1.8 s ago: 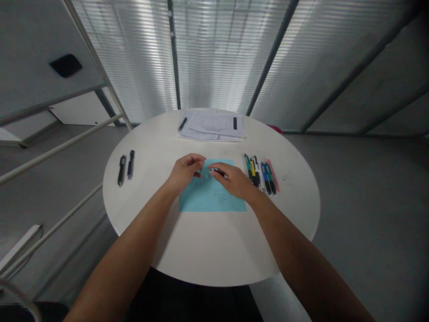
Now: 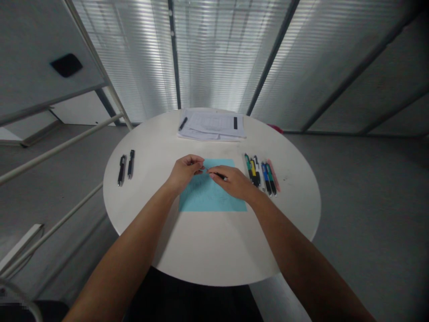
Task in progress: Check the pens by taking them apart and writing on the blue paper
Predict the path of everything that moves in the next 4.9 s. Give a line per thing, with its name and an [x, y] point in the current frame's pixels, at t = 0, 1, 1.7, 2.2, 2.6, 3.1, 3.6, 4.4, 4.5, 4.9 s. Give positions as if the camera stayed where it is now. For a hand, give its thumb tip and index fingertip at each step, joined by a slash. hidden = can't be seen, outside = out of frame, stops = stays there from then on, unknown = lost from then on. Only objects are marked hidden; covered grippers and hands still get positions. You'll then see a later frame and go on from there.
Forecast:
left hand: [205, 164]/[202, 162] [207, 166]/[209, 164] [208, 165]/[207, 163] [207, 165]/[206, 164] [207, 165]/[206, 163] [207, 164]/[205, 163] [209, 166]/[208, 164] [212, 169]/[212, 170] stops

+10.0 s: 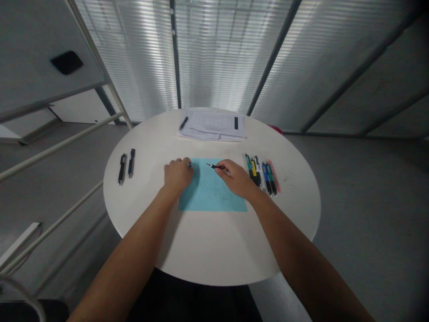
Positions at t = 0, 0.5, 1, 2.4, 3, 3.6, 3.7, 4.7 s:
left hand: [192, 167]/[189, 164] [202, 159]/[202, 160] [207, 162]/[207, 162] [211, 165]/[208, 167] stops

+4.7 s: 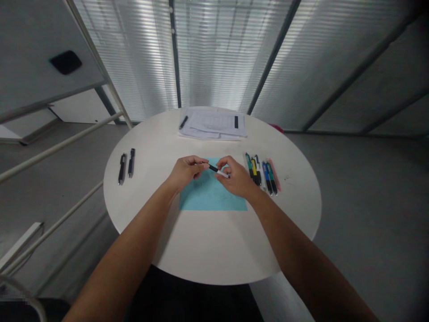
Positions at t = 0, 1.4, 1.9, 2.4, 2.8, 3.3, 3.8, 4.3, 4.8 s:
white pen with black grip: [219, 172] [217, 168] [213, 166] [211, 163] [211, 163] [211, 163] [209, 161] [224, 155] [230, 157]
left hand: [210, 166]/[208, 164] [206, 163]/[206, 161] [203, 159]/[202, 157] [200, 157]/[200, 154] [200, 156]/[199, 154] [197, 154]/[195, 153] [194, 153]/[192, 153] [205, 161]/[203, 159] [212, 170]/[212, 168]
right hand: [215, 175]/[217, 169] [215, 169]/[216, 169] [218, 166]/[219, 173] [217, 168]/[217, 168] [219, 167]/[217, 168] [217, 169]/[217, 167] [218, 168]/[216, 172] [247, 144]/[237, 151] [251, 144]/[229, 155]

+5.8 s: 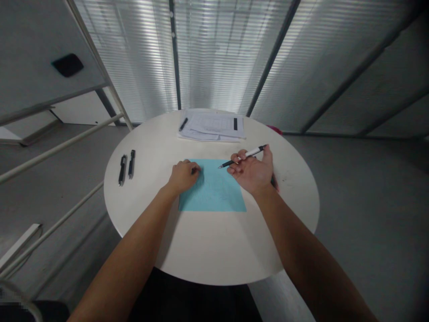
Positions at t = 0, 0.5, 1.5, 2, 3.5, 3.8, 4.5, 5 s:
white pen with black grip: [244, 157] [247, 158] [234, 167] [242, 163] [248, 162] [245, 157] [246, 163] [245, 163]
right hand: [266, 144]/[245, 161] [260, 141]/[244, 157] [220, 167]/[223, 177] [229, 161]/[230, 175] [242, 154]/[248, 142] [244, 161]/[246, 146] [247, 166]/[247, 158] [248, 166]/[247, 158]

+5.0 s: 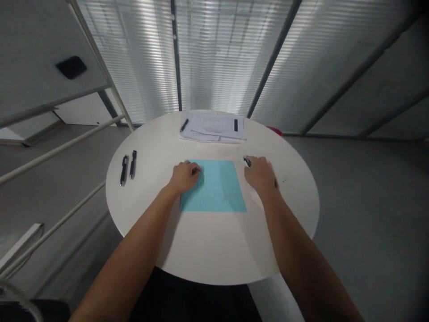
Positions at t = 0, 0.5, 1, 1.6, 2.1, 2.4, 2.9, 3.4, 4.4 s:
black and clear pen: [133, 165] [133, 165] [133, 165] [133, 165] [134, 160] [136, 159] [141, 158] [150, 159] [198, 155]
right hand: [248, 167]/[247, 159] [243, 168]/[241, 161] [246, 169]/[242, 164] [243, 170]/[240, 165] [243, 169]/[240, 165] [243, 169]/[241, 165] [242, 168]/[241, 165] [242, 167]/[241, 165] [244, 163]/[242, 160]

